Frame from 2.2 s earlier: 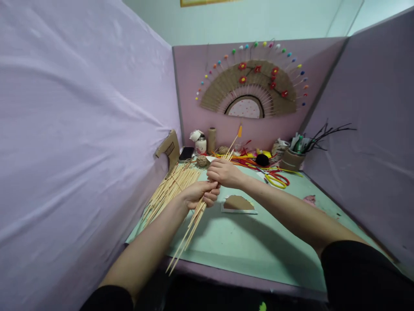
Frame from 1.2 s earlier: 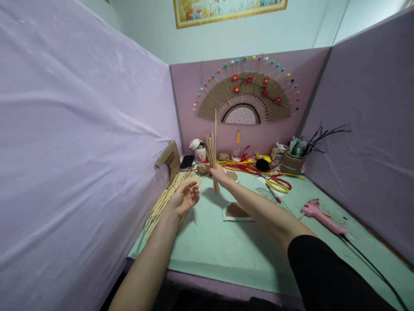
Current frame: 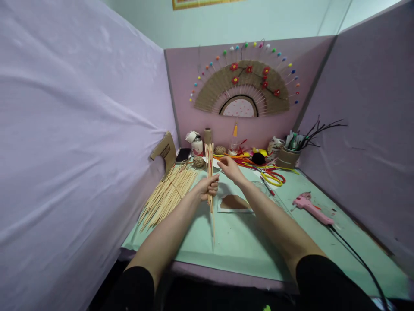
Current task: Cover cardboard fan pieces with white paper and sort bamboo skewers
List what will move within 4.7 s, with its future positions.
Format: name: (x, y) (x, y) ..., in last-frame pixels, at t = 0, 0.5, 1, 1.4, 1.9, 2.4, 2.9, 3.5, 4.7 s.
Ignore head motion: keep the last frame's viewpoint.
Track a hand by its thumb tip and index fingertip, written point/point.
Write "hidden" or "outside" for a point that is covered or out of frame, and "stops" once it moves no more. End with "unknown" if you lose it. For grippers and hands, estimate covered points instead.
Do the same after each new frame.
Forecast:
bundle of bamboo skewers: (210, 179) (215, 188) (211, 193) (211, 193) (197, 183) (201, 185) (199, 185) (200, 187) (189, 182)
red-tipped bamboo skewer: hidden hidden hidden (213, 191) (222, 189) (214, 207) (213, 211) stops
left hand: (218, 174)/(217, 179) (220, 183)/(219, 185) (217, 191)/(217, 189) (217, 192)/(220, 189) (204, 182)/(204, 180) (205, 184)/(209, 180) (205, 184)/(208, 182) (205, 186)/(209, 184) (194, 178)/(194, 174)
right hand: (216, 161)/(216, 159) (211, 177)/(212, 176) (212, 181)/(217, 186) (215, 185)/(219, 187) (220, 181)/(222, 182) (213, 190)/(215, 185) (207, 194)/(199, 192) (203, 198)/(200, 199) (235, 170)/(240, 173)

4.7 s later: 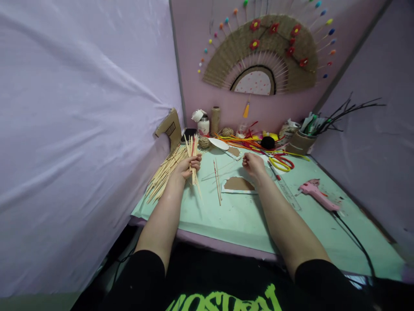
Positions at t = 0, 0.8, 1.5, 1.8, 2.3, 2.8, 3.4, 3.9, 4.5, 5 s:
bundle of bamboo skewers: (193, 161) (204, 165) (212, 171) (213, 174) (213, 173) (212, 174) (212, 174) (210, 174) (208, 171) (199, 164)
thin bamboo skewer: (223, 173) (214, 185) (214, 190) stops
bamboo skewer: hidden hidden hidden hidden hidden hidden hidden hidden (212, 165) (219, 170)
left hand: (199, 158)/(199, 153) (210, 165)/(214, 160) (219, 171)/(224, 169) (221, 173)/(223, 170) (221, 173)/(222, 169) (222, 172)/(220, 169) (221, 173)/(218, 172) (221, 171)/(217, 170) (216, 162)/(214, 164) (206, 161)/(204, 162)
right hand: (242, 153)/(247, 156) (216, 155)/(215, 158) (230, 144)/(229, 144) (225, 144)/(225, 149) (222, 146)/(224, 150) (220, 148)/(223, 150) (218, 151)/(219, 148) (216, 148)/(218, 146) (222, 145)/(226, 145) (230, 149)/(234, 151)

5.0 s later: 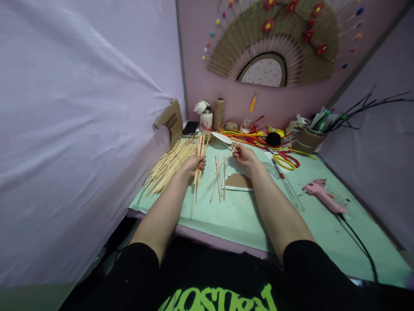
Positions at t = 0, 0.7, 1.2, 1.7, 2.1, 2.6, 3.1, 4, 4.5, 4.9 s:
bundle of bamboo skewers: (200, 159) (209, 164) (208, 165) (207, 164) (205, 165) (203, 165) (203, 160) (206, 158) (199, 153) (200, 154)
round white paper-covered cardboard piece: (222, 137) (222, 137) (222, 137) (222, 137) (222, 137) (224, 133) (231, 135) stops
bamboo skewer: (220, 166) (221, 163) (220, 163) (221, 164) (227, 173) (222, 179) (222, 179) hidden hidden hidden
left hand: (207, 156)/(205, 156) (220, 166)/(216, 164) (219, 168)/(215, 166) (219, 168)/(214, 166) (215, 165)/(214, 163) (212, 164)/(213, 161) (211, 159)/(211, 155) (212, 158)/(214, 153) (204, 152)/(206, 142) (207, 153)/(206, 147)
right hand: (233, 144)/(237, 146) (230, 145)/(234, 146) (229, 146)/(232, 147) (230, 146)/(233, 148) (226, 153)/(231, 152) (233, 138)/(230, 132) (240, 137)/(239, 137) (213, 157)/(215, 159) (203, 168)/(206, 174) (209, 168)/(213, 171)

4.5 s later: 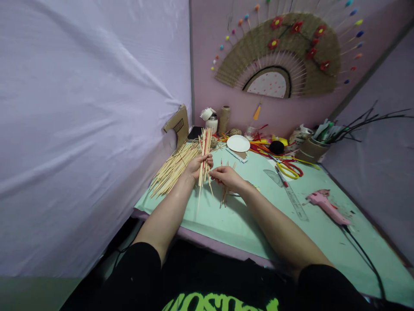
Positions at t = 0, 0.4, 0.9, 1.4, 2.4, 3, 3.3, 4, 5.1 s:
bundle of bamboo skewers: (205, 157) (206, 159) (208, 163) (210, 165) (197, 158) (199, 159) (198, 156) (203, 159) (214, 169)
red-tipped bamboo skewer: hidden hidden hidden (213, 165) (213, 141) (213, 155) (227, 138) hidden hidden
left hand: (210, 156)/(212, 147) (212, 158)/(212, 151) (215, 163)/(212, 158) (215, 165)/(216, 158) (205, 148)/(205, 152) (210, 151)/(204, 155) (209, 151)/(204, 154) (214, 157)/(210, 159) (228, 172)/(220, 171)
right hand: (209, 172)/(211, 178) (214, 172)/(218, 175) (218, 172)/(218, 173) (212, 171)/(216, 176) (225, 160)/(224, 168) (219, 170)/(214, 178) (235, 159)/(229, 156) (214, 192)/(217, 193) (225, 153)/(229, 160)

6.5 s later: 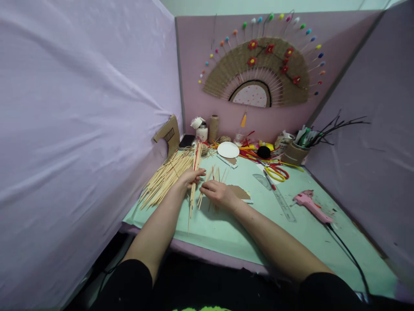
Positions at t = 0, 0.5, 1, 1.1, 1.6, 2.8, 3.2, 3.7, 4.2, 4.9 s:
bundle of bamboo skewers: (195, 172) (197, 173) (198, 173) (198, 174) (199, 177) (202, 172) (203, 175) (202, 178) (195, 151) (206, 144)
bamboo skewer: (204, 188) (205, 197) stops
left hand: (208, 170)/(204, 172) (208, 175)/(205, 174) (207, 176)/(205, 175) (207, 176)/(205, 176) (208, 176)/(208, 176) (208, 165)/(211, 171) (211, 168)/(210, 173) (206, 166)/(210, 171) (200, 143)/(201, 148) (208, 160)/(206, 161)
right hand: (205, 191)/(200, 193) (217, 170)/(216, 170) (211, 161)/(213, 158) (212, 153)/(216, 151) (225, 140)/(224, 141) (213, 144)/(214, 147) (208, 140)/(212, 147) (205, 145)/(211, 147) (213, 134)/(213, 141) (196, 151)/(200, 144)

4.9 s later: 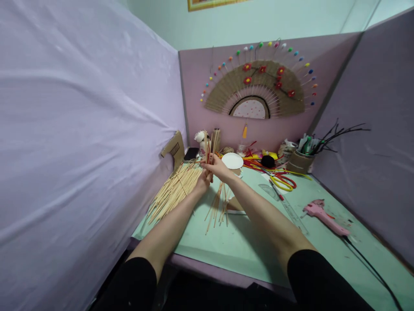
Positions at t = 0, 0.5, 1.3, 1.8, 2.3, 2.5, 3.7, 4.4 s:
bundle of bamboo skewers: (210, 157) (207, 159) (207, 155) (207, 158) (209, 161) (210, 161) (203, 171) (201, 161)
red-tipped bamboo skewer: hidden hidden hidden hidden (214, 163) (217, 161) (228, 164) (221, 197)
left hand: (213, 173)/(211, 174) (213, 177)/(210, 177) (214, 177)/(212, 183) (213, 182)/(220, 190) (212, 189)/(222, 194) (212, 188)/(222, 194) (211, 182)/(217, 184) (207, 181)/(215, 183)
right hand: (201, 164)/(204, 158) (197, 164)/(200, 161) (204, 171)/(203, 158) (210, 158)/(211, 154) (218, 152)/(217, 153) (219, 153)/(218, 152) (237, 145)/(237, 151) (216, 170)/(220, 173)

